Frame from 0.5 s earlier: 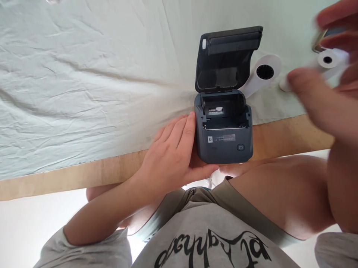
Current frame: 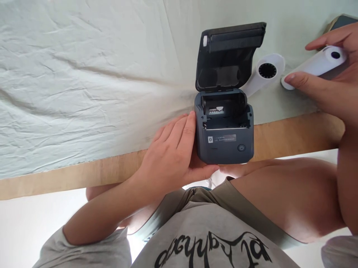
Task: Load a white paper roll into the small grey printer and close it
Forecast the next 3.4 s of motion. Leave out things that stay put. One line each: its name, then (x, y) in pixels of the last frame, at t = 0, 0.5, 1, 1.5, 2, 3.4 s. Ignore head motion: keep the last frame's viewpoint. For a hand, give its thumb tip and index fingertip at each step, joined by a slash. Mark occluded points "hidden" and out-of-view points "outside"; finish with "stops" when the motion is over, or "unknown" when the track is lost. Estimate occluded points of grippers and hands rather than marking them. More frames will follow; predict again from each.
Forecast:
white paper roll with narrow core: (283, 82) (243, 98) (222, 111) (226, 119) (228, 133) (228, 134)
left hand: (222, 166)/(199, 114) (223, 168)/(200, 113) (224, 168)/(200, 113) (217, 163)/(219, 133) (215, 161)/(218, 139) (224, 166)/(203, 114)

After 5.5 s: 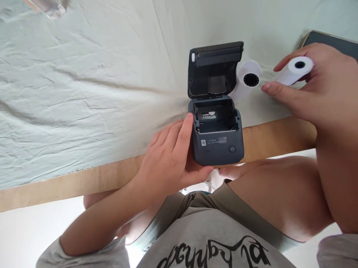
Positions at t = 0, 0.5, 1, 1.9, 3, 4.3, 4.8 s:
thin white paper roll with wide black core: (246, 82) (246, 82) (243, 91) (247, 96) (226, 109) (221, 142) (221, 141)
left hand: (214, 165)/(194, 116) (215, 165)/(191, 114) (216, 167)/(192, 115) (217, 166)/(194, 114) (216, 169)/(194, 114) (209, 165)/(214, 144) (212, 164)/(205, 127)
right hand: (260, 89)/(270, 74) (249, 94)/(254, 66) (238, 104)/(236, 84) (238, 111)/(235, 88) (229, 108)/(230, 111) unknown

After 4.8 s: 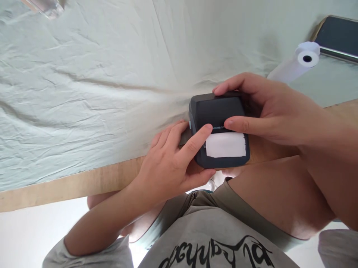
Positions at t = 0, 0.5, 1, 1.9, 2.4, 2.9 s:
thin white paper roll with wide black core: (225, 144) (225, 144) (225, 144) (219, 122) (244, 106) (288, 76)
left hand: (215, 167)/(208, 128) (219, 168)/(192, 120) (216, 164)/(195, 119) (221, 171)/(194, 117) (224, 176)/(193, 120) (221, 172)/(194, 117)
right hand: (223, 121)/(215, 95) (236, 108)/(226, 93) (226, 132)/(219, 86) (217, 111)/(221, 104) unknown

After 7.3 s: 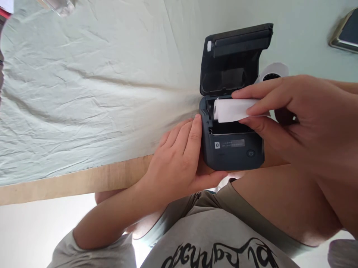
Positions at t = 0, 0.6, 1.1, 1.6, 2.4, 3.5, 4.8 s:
white paper roll with narrow core: (238, 110) (232, 127) (234, 133) (236, 148) (238, 146) stops
left hand: (236, 177)/(202, 117) (230, 174)/(223, 128) (227, 174)/(229, 149) (227, 174)/(226, 151) (227, 171)/(222, 131) (225, 168)/(222, 132) (226, 165)/(208, 123)
right hand: (245, 116)/(238, 118) (244, 143)/(249, 143) (253, 122)/(245, 84) (287, 120)/(270, 124) (234, 123)/(286, 141) (233, 121)/(253, 128) (224, 118)/(264, 138)

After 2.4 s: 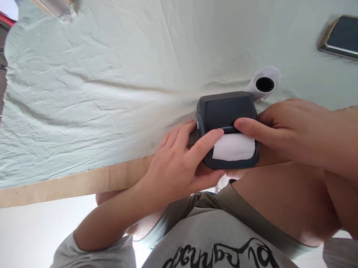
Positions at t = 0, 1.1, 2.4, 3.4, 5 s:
white paper roll with narrow core: (234, 146) (234, 146) (234, 146) (227, 123) hidden
left hand: (224, 170)/(218, 131) (223, 167)/(218, 133) (223, 164)/(205, 124) (226, 170)/(205, 123) (224, 169)/(203, 124)
right hand: (229, 124)/(281, 140) (228, 122)/(250, 128) (220, 120)/(260, 138) (235, 108)/(232, 110) unknown

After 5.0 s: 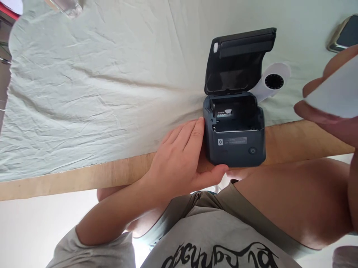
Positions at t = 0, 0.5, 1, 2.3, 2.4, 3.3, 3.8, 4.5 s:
thin white paper roll with wide black core: (268, 84) (268, 84) hidden (270, 89) (272, 88) (272, 91) (301, 82) (270, 97)

